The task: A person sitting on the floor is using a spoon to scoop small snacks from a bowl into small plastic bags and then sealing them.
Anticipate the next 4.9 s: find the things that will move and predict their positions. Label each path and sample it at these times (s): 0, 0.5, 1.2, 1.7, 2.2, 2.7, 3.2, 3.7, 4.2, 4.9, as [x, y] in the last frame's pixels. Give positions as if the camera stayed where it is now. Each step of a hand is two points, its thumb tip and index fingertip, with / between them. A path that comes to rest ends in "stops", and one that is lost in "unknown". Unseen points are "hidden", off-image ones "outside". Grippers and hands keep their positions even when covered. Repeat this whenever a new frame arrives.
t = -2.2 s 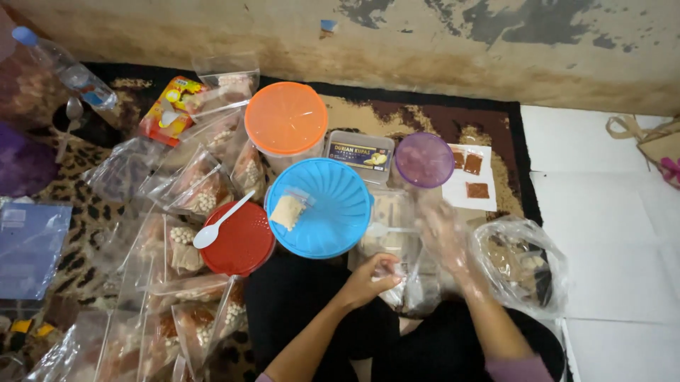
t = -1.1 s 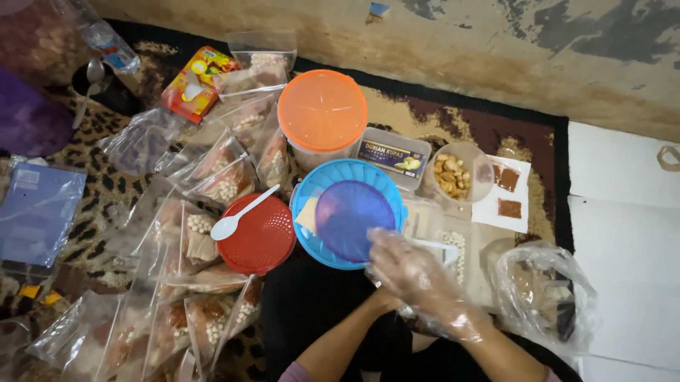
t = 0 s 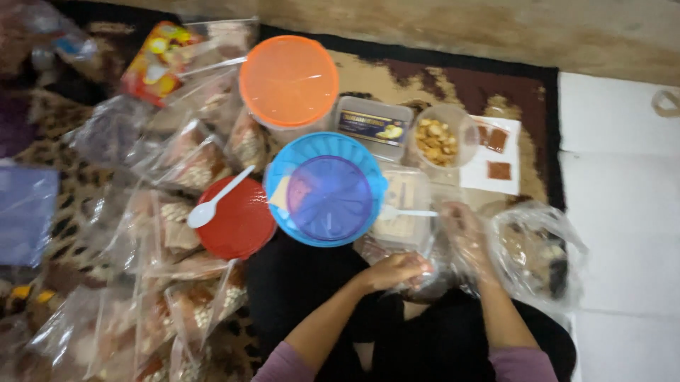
small clear zip bag: [423, 276] [427, 269] [416, 267] [417, 265] [408, 263] [422, 258] [417, 263] [422, 258] [420, 263] [422, 248]
small white plastic spoon: hidden hidden hidden hidden hidden [348, 121] [458, 137] [439, 148] [443, 143] [449, 229]
left hand: [428, 268]/[427, 268] [427, 263]/[430, 274] [419, 253]/[417, 255] [427, 261]/[422, 257] [421, 262]/[421, 259] [426, 256]/[426, 256] [426, 266]/[433, 248] [424, 263]/[435, 246] [429, 263]/[436, 245] [430, 273]/[424, 225]
right hand: [442, 210]/[442, 205] [445, 216]/[445, 218] [425, 207]/[425, 202] [400, 171]/[396, 164] [352, 145]/[355, 145] [349, 129]/[361, 133] [460, 121]/[480, 132] [435, 147]/[442, 154] [453, 139]/[439, 150] [468, 235]/[459, 234]

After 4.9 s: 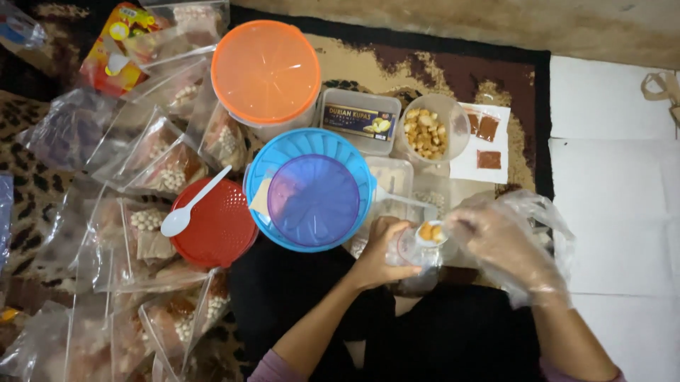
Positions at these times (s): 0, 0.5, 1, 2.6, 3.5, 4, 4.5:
small clear zip bag: [412, 249] [411, 258] [414, 251] [411, 236] stops
small white plastic spoon: [440, 229] [421, 243] [435, 240] [428, 118] [430, 125] [436, 140] [441, 137]
left hand: [421, 275]/[413, 225] [421, 278]/[412, 224] [392, 233]/[412, 226] [384, 221]/[409, 226] [387, 218]/[413, 227] stops
right hand: [459, 235]/[450, 234] [433, 247]/[435, 249] [463, 248]/[456, 246] [434, 124]/[439, 132] [452, 132]/[452, 132] [460, 131]/[454, 112] [450, 146]/[441, 151]

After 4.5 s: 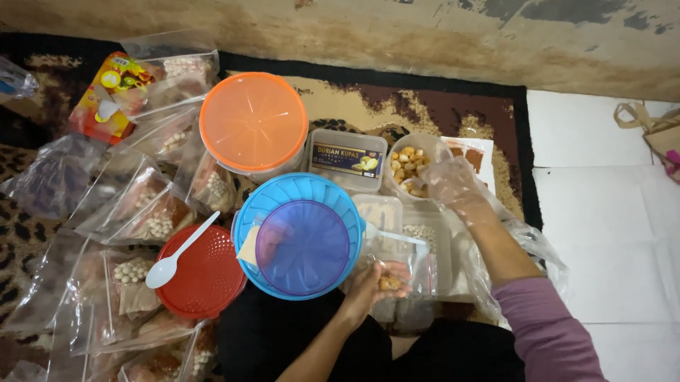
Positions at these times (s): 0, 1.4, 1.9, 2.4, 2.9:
small clear zip bag: [402, 276] [396, 271] [404, 284] [401, 283] [391, 286]
small white plastic spoon: [427, 177] [454, 250] [437, 279] [422, 292] [404, 285]
left hand: [377, 262]/[407, 268] [366, 255]/[393, 258] [379, 269]/[406, 269] [398, 293]/[408, 285] [398, 300]/[408, 297]
right hand: [437, 186]/[428, 190] [484, 268]/[468, 263] [452, 290]/[439, 281] [457, 296]/[448, 290] [445, 300]/[439, 298]

